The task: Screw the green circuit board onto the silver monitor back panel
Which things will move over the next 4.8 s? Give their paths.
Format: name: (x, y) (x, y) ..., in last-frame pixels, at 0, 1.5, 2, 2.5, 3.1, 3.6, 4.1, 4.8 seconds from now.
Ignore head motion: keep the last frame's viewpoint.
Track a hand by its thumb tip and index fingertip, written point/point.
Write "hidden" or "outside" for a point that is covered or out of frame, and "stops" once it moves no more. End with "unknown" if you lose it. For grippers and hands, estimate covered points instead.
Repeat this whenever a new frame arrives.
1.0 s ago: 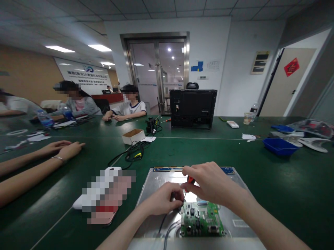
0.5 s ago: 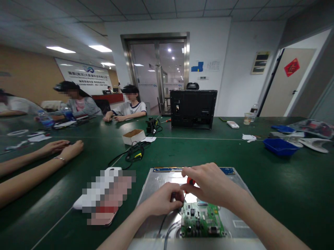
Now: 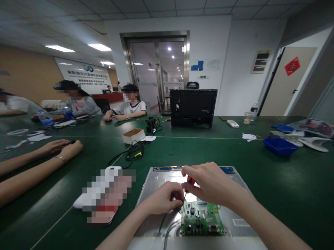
right hand: (187, 185)/(187, 182) (187, 185)/(186, 180) (191, 183)/(185, 176) (191, 185)/(185, 180) (190, 185)/(186, 179) (187, 186)/(184, 182) (186, 187)/(179, 178) (185, 187)/(183, 181)

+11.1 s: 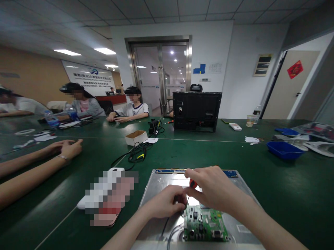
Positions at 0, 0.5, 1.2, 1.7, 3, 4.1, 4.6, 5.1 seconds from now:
right hand: (190, 189)/(191, 186) (190, 188)/(190, 185) (192, 187)/(188, 179) stops

